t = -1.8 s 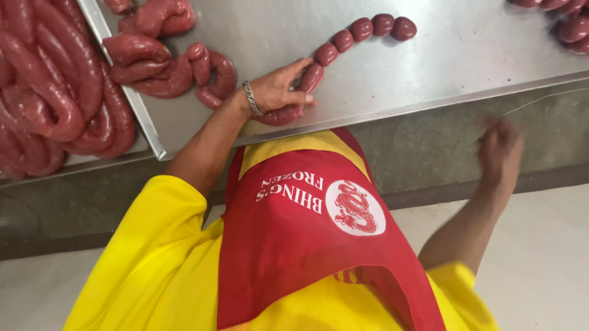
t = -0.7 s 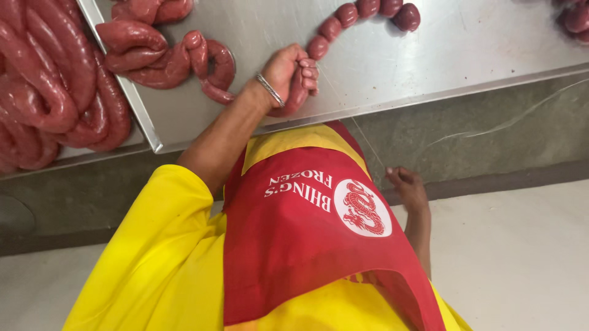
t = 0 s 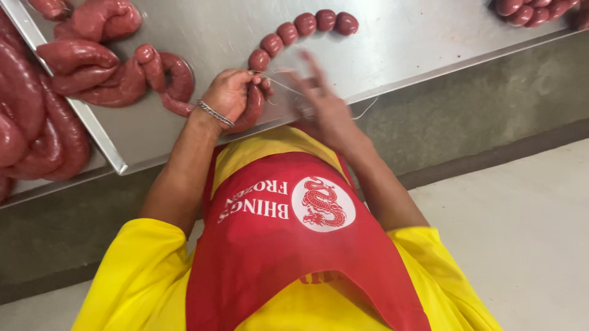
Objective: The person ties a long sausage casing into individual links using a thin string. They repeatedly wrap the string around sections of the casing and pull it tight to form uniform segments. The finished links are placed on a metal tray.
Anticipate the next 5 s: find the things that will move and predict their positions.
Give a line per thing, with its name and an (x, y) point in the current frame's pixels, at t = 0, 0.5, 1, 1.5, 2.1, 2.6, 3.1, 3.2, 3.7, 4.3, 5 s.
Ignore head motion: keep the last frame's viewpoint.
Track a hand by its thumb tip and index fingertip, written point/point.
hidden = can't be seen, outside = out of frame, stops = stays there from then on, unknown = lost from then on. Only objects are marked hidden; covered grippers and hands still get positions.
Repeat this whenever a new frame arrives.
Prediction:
long red sausage casing: (248, 112) (246, 113) (250, 113) (247, 107) (246, 115) (250, 121) (264, 102) (261, 106) (254, 114) stops
chain of tied sausage links: (304, 25) (295, 22) (307, 18) (291, 14) (312, 21) (324, 20) (323, 8) (328, 8) (321, 14) (325, 17) (315, 23)
thin white string: (287, 87) (402, 141) (391, 132) (373, 116) (394, 158) (399, 148) (405, 132) (361, 132) (457, 149) (398, 138) (421, 143)
left hand: (254, 72)/(257, 83) (251, 67)/(247, 75) (267, 75)/(269, 94) (271, 64)/(275, 77) (272, 67)/(276, 80) (282, 84)/(286, 88) (290, 48)/(299, 71) (293, 55)/(295, 72) (285, 53)/(285, 71) (260, 124)/(245, 102) (291, 94)/(282, 85)
right hand: (302, 109)/(291, 83) (391, 166)/(383, 164) (391, 52)/(407, 18) (303, 134)/(279, 103) (400, 173)/(395, 176) (359, 47)/(373, 23) (334, 139)/(315, 114) (386, 155)/(383, 141) (410, 179)/(406, 181) (437, 139)/(442, 127) (350, 36)/outside

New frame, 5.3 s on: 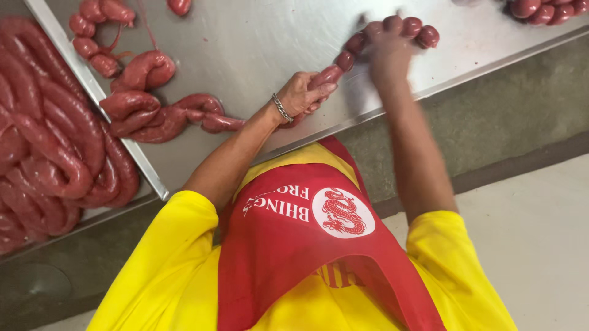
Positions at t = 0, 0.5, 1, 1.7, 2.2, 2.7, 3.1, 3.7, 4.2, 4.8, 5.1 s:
long red sausage casing: (293, 115) (295, 113) (289, 114) (275, 119) (259, 117) (272, 120) (265, 120) (240, 117) (241, 114) (215, 108) (208, 109)
chain of tied sausage links: (382, 28) (380, 30) (367, 27) (353, 49) (340, 34) (332, 27) (332, 34) (334, 23) (334, 14) (322, 13) (313, 21)
thin white string: (445, 146) (469, 149) (371, 159) (323, 81) (366, 112) (432, 153) (441, 170) (424, 79) (431, 163) hidden hidden
left hand: (330, 85)/(330, 90) (318, 77)/(316, 97) (298, 60)/(310, 76) (300, 82)/(298, 101) (293, 74)/(290, 93) (285, 79)/(289, 96) (270, 72)/(285, 84) (278, 85)/(276, 104) (277, 84)/(280, 94) (267, 90)/(273, 83) (261, 69)/(265, 90)
right hand: (365, 46)/(365, 28) (471, 166)/(470, 161) (403, 178)/(403, 187) (325, 118)/(315, 75) (318, 125)/(297, 91) (404, 179)/(399, 174) (410, 175)/(409, 178) (307, 131)/(304, 116) (389, 190)/(386, 184) (407, 45)/outside (275, 125)/(242, 103)

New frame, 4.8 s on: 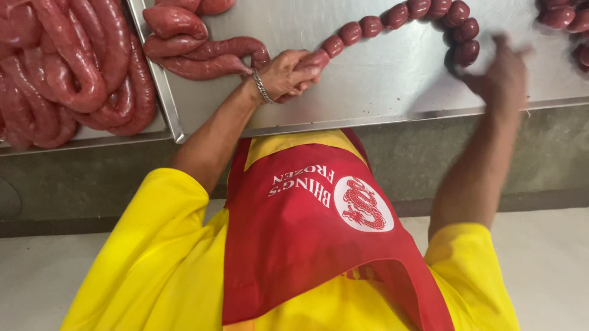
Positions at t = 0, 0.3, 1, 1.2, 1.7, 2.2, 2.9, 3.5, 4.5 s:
long red sausage casing: (258, 74) (246, 72) (243, 78) (239, 70) (236, 77) (235, 81) (237, 73) (216, 82) (223, 91)
chain of tied sausage links: (405, 13) (389, 17) (384, 12) (391, 5) (388, 13) (414, 26) (427, 32) (419, 41) (411, 39)
thin white string: hidden hidden (397, 150) (403, 152) (388, 103) (408, 130) (440, 171) (378, 142) (401, 146)
left hand: (319, 72)/(325, 67) (316, 49)/(311, 71) (307, 52)/(304, 67) (309, 62)/(310, 64) (306, 69)/(300, 73) (319, 62)/(316, 82) (319, 65)/(317, 77) (279, 106)/(277, 82) (295, 103)/(284, 78)
right hand: (455, 72)/(497, 36) (313, 110)/(290, 77) (407, 182)/(401, 183) (430, 173)/(423, 177) (431, 42)/(452, 18) (320, 91)/(298, 60) (436, 197)/(429, 198) (415, 165)/(410, 166) (464, 159)/(469, 148)

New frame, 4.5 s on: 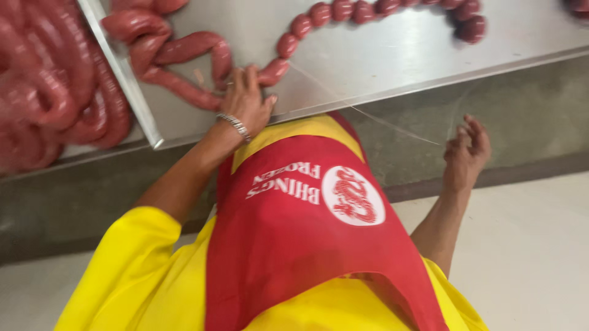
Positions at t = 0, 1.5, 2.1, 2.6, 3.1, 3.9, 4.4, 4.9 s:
long red sausage casing: (193, 94) (183, 76) (179, 81) (192, 82) (201, 81) (192, 76) (195, 82) (206, 85)
chain of tied sausage links: (382, 8) outside outside outside outside outside (366, 8) outside
thin white string: (391, 125) (398, 157) (360, 82) (295, 81) (433, 110) (326, 107) (397, 105) (332, 60)
left hand: (270, 95)/(254, 71) (261, 59)/(261, 70) (262, 67)/(263, 77) (261, 66)/(260, 78) (270, 63)/(270, 74) (263, 59)/(257, 70) (276, 70)/(282, 83) (289, 75)/(298, 85)
right hand: (460, 130)/(465, 117) (431, 189)/(423, 192) (484, 73)/(508, 46) (314, 99)/(309, 70) (483, 85)/(505, 69) (398, 164)/(395, 164) (473, 107)/(478, 91) (344, 19)/(338, 10)

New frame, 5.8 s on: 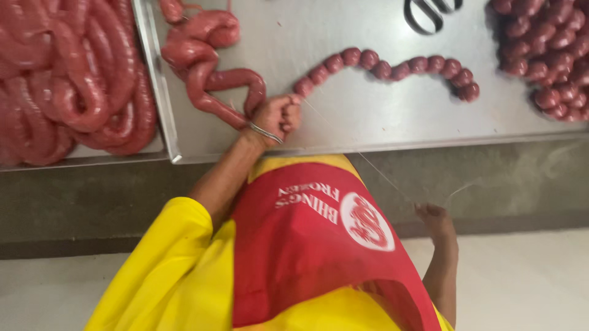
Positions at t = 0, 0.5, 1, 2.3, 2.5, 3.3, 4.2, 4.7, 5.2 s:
long red sausage casing: (214, 107) (224, 106) (228, 113) (223, 106) (217, 110) (218, 100) (224, 101) (229, 100) (233, 96)
thin white string: (379, 173) (345, 124) hidden (351, 143) (348, 137) (331, 116) (301, 125) hidden hidden
black-handled scissors: (431, 9) (431, 9) (431, 9) (431, 9) hidden hidden (324, 131) (354, 75) (391, 23)
left hand: (293, 95)/(292, 101) (308, 114)/(310, 123) (316, 89)/(325, 110) (296, 88)/(297, 101) (294, 84)/(294, 97) (290, 95)/(295, 100) (291, 101)/(301, 106) (294, 102)/(303, 103) (296, 114)/(304, 121)
right hand: (425, 205)/(421, 211) (415, 86)/(429, 68) (348, 153)/(330, 135) (442, 187)/(434, 186) (402, 178)/(398, 191) unknown

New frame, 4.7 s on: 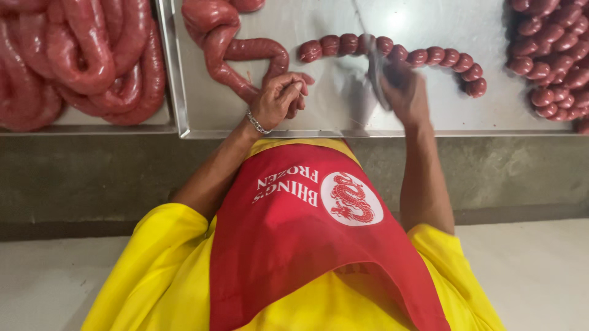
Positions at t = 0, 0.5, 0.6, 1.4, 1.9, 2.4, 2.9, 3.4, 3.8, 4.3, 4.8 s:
long red sausage casing: (230, 79) (236, 75) (241, 73) (235, 70) (256, 93) (252, 88) (256, 95) (259, 90) stops
chain of tied sausage links: (398, 53) (398, 53) (408, 50) outside hidden hidden hidden hidden hidden hidden hidden
thin white string: hidden hidden hidden (340, 106) (341, 120) (384, 144) (346, 106) (345, 102) (340, 103) (345, 104) (368, 102)
black-handled scissors: (373, 57) (415, 1) hidden hidden hidden hidden hidden hidden hidden hidden hidden
left hand: (301, 85)/(310, 86) (303, 98)/(310, 106) (304, 95)/(312, 99) (309, 103)/(313, 110) (314, 100)/(324, 104) (319, 92)/(324, 98) (350, 105)/(351, 91) (336, 100)/(333, 76) (330, 95)/(329, 78) (341, 113)/(344, 85) (336, 94)/(339, 103)
right hand: (373, 75)/(380, 82) (408, 11)/outside (393, 59)/(410, 28) outside (374, 132)/(365, 121) (423, 157)/(418, 159) (348, 121)/(351, 120) (346, 107)/(345, 100) (348, 122)/(349, 109) (348, 103)/(347, 103) (392, 109)/(391, 99)

